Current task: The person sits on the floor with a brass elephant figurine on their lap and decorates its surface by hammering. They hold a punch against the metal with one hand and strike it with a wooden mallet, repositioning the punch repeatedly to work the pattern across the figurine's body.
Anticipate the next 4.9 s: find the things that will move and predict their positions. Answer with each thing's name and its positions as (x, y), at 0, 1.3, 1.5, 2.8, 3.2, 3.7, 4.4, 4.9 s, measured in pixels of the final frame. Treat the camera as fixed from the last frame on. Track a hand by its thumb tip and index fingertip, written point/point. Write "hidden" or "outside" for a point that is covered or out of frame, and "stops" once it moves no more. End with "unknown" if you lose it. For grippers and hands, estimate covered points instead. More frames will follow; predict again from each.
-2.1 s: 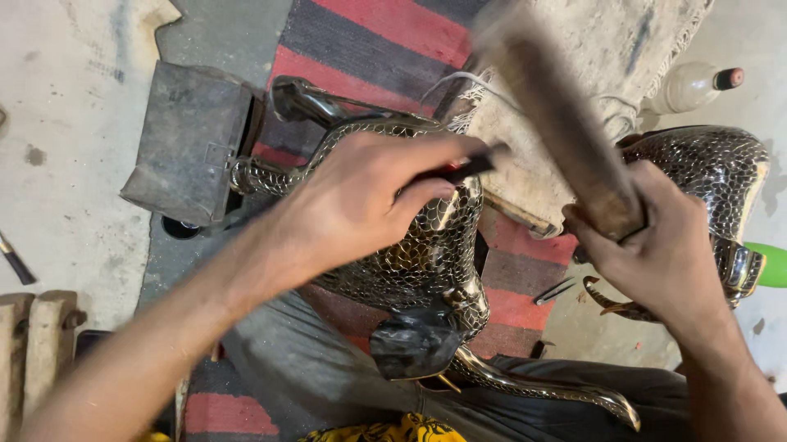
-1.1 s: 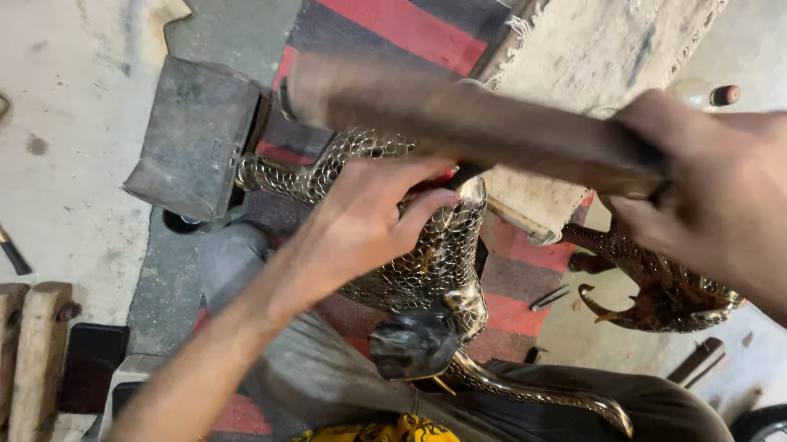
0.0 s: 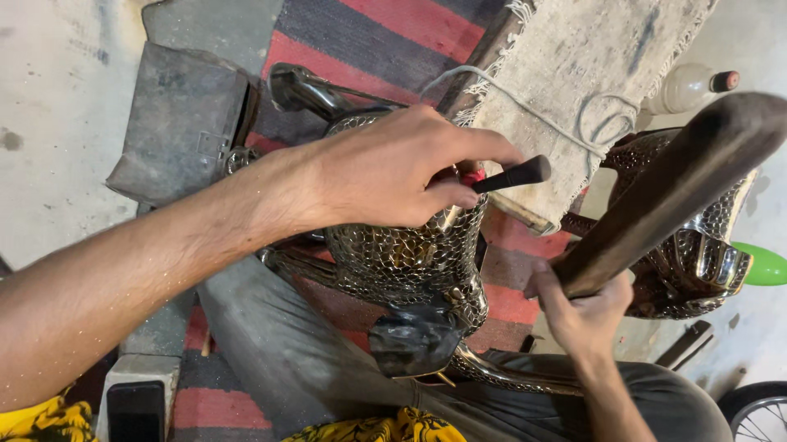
dark metal punch with red band: (504, 178) (405, 254) (421, 311) (401, 292) (384, 300) (441, 244) (467, 262) (495, 273)
wooden stick mallet: (664, 196) (674, 272) (652, 328) (649, 316) (654, 303) (659, 292) (628, 197) (568, 216)
left hand: (473, 203)/(532, 164) (409, 274)/(420, 238) (428, 325)/(433, 300) (415, 311)/(403, 277) (407, 308)/(388, 280) (446, 266)/(444, 232) (458, 272)/(462, 253) (473, 285)/(499, 260)
right hand: (545, 260)/(559, 262) (608, 329)/(619, 316) (607, 376)/(626, 356) (626, 399)/(656, 365) (626, 363)/(649, 334) (646, 320)/(658, 312) (591, 245)/(606, 221) (563, 275)/(603, 264)

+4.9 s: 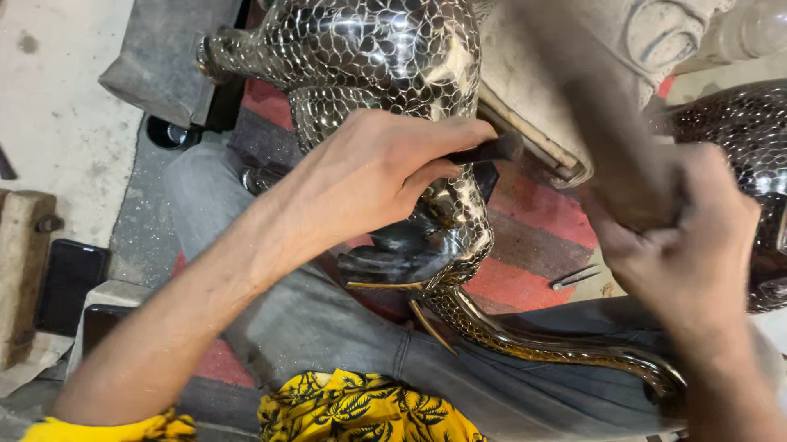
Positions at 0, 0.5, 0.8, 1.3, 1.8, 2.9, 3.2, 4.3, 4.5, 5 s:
dark metal punch with red band: (482, 152) (492, 187) (490, 214) (483, 227) (464, 137) (411, 152) (420, 157) (474, 217) (471, 234) (430, 145)
wooden stick mallet: (596, 110) (663, 211) (574, 234) (547, 240) (688, 265) (485, 81) (441, 104) (625, 243) (563, 246) (669, 176)
left hand: (453, 174)/(487, 128) (440, 173)/(509, 169) (437, 189)/(504, 199) (448, 193)/(487, 207) (443, 165)/(472, 107) (414, 175)/(410, 143) (421, 180)/(428, 144) (419, 196)/(500, 209) (420, 209)/(487, 221) (424, 172)/(446, 114)
right hand: (585, 197)/(641, 175) (559, 278)/(600, 261) (517, 287)/(552, 268) (502, 297)/(524, 280) (584, 283)/(621, 258) (575, 175)/(612, 120) (591, 185)/(624, 130) (531, 251)/(552, 259) (516, 249)/(532, 263) (530, 252)/(560, 243)

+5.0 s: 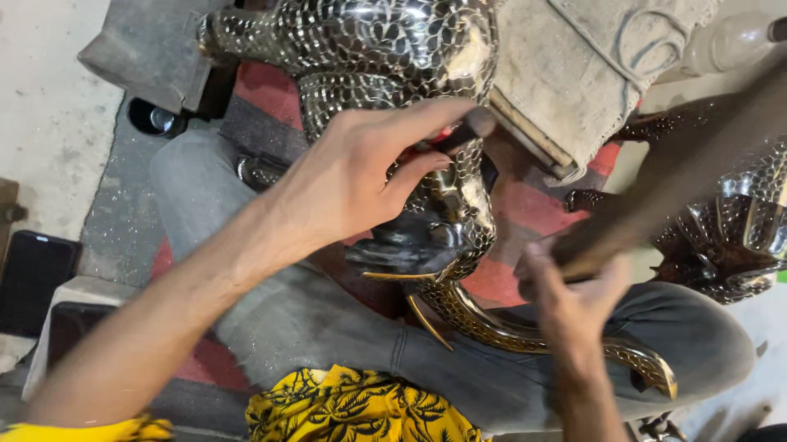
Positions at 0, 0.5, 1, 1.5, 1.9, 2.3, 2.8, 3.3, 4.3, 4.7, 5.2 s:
dark metal punch with red band: (459, 133) (463, 150) (408, 163) (429, 167) (449, 172) (467, 176) (480, 212) (475, 234) (422, 169) (429, 177) (425, 167)
wooden stick mallet: (670, 172) (721, 163) (423, 108) (395, 158) (430, 155) (601, 112) (586, 258) (535, 242) (615, 145) (487, 139) (414, 167)
left hand: (449, 161)/(479, 101) (421, 176)/(459, 128) (414, 179)/(411, 157) (414, 181)/(398, 162) (425, 190)/(424, 167) (437, 195)/(465, 161) (420, 189)/(503, 203) (425, 204)/(483, 223) (419, 189)/(422, 153) (404, 191)/(412, 168) (406, 196)/(406, 176)
right hand: (535, 246)/(563, 237) (603, 201)/(650, 174) (577, 182)/(597, 130) (561, 164)/(561, 142) (584, 188)/(600, 147) (591, 211)/(612, 174) (526, 261)/(567, 261) (493, 301)/(514, 296) (555, 258)/(596, 223) (590, 230)/(612, 184) (574, 210)/(589, 163)

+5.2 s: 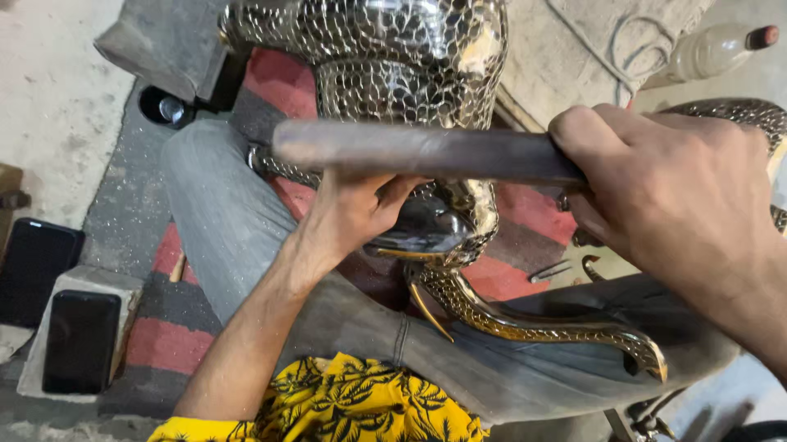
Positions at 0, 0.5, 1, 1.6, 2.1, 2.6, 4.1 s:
dark metal punch with red band: (440, 150) (439, 136) (503, 201) (496, 208) (490, 145) (438, 155) (485, 216)
wooden stick mallet: (430, 150) (575, 100) (641, 226) (616, 249) (659, 225) (518, 102) (520, 219)
left hand: (421, 178)/(423, 158) (440, 160)/(451, 119) (457, 182)/(518, 187) (450, 186)/(503, 197) (467, 169)/(507, 128) (436, 174)/(440, 142) (443, 188)/(508, 208)
right hand: (577, 189)/(591, 142) (548, 213)/(586, 192) (548, 282)/(541, 268) (505, 289)/(517, 286) (541, 264)/(570, 254) (602, 218)/(654, 159) (512, 252)/(533, 260)

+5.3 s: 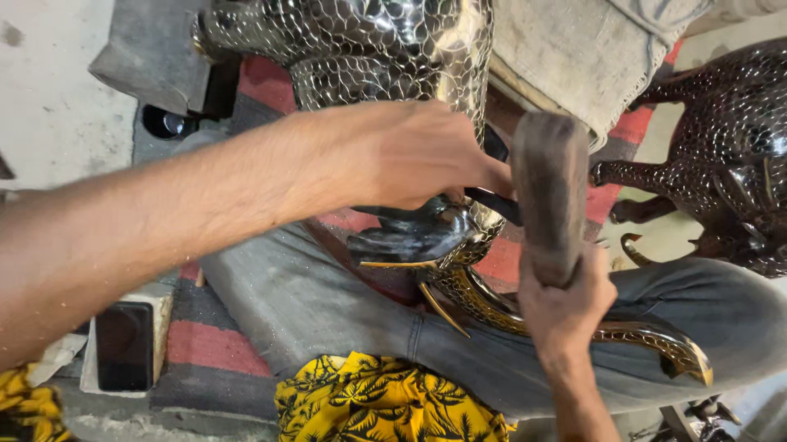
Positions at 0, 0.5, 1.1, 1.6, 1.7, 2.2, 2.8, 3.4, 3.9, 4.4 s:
dark metal punch with red band: (494, 203) (477, 168) (421, 162) (452, 156) (456, 160) (480, 181) (486, 218) (478, 236) stops
wooden stick mallet: (551, 199) (559, 137) (526, 90) (496, 84) (479, 138) (604, 155) (652, 259) (547, 252) (619, 322) (531, 232)
left hand: (438, 176)/(521, 189) (442, 183)/(477, 155) (425, 179)/(423, 152) (437, 181)/(438, 157) (442, 182)/(444, 157) (452, 194)/(494, 167) (440, 203)/(503, 213) (425, 206)/(487, 234) (429, 209)/(470, 233) (446, 205)/(476, 222)
right hand: (532, 243)/(556, 256) (556, 236)/(590, 226) (589, 201)/(621, 138) (615, 194)/(643, 151) (619, 200)/(642, 150) (587, 216)/(629, 195) (530, 292)/(554, 279) (470, 310)/(486, 304) (455, 355)/(459, 319) (466, 303)/(478, 294)

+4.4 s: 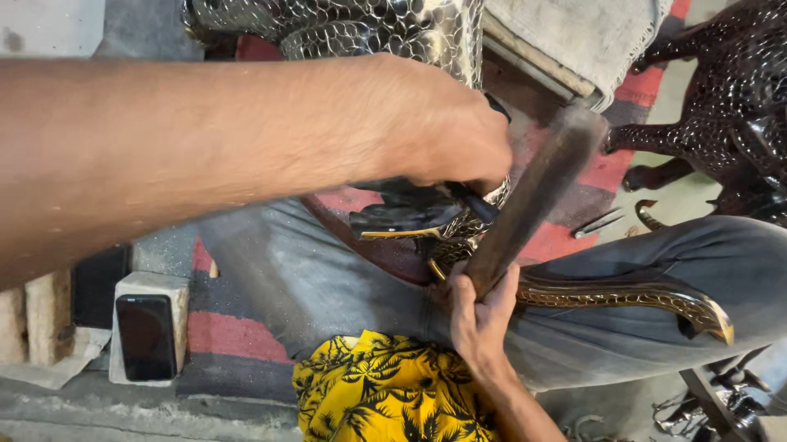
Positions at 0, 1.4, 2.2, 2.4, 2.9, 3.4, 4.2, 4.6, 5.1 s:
dark metal punch with red band: (473, 203) (497, 136) (427, 130) (437, 127) (463, 117) (491, 128) (498, 173) (495, 190) (532, 155)
wooden stick mallet: (535, 199) (695, 169) (449, 90) (438, 98) (495, 70) (651, 95) (625, 179) (574, 207) (666, 138)
left hand: (446, 172)/(478, 188) (459, 140)/(511, 112) (432, 141)/(434, 124) (435, 142)/(437, 124) (454, 139)/(467, 98) (470, 150)/(501, 111) (446, 160)/(512, 162) (442, 169)/(493, 178) (478, 162)/(542, 147)
right hand: (473, 273)/(485, 264) (588, 203)/(624, 188) (625, 125)/(627, 78) (629, 129)/(625, 89) (624, 134)/(644, 81) (607, 174)/(653, 142) (551, 216)/(567, 229) (533, 221)/(554, 233) (543, 210)/(571, 205)

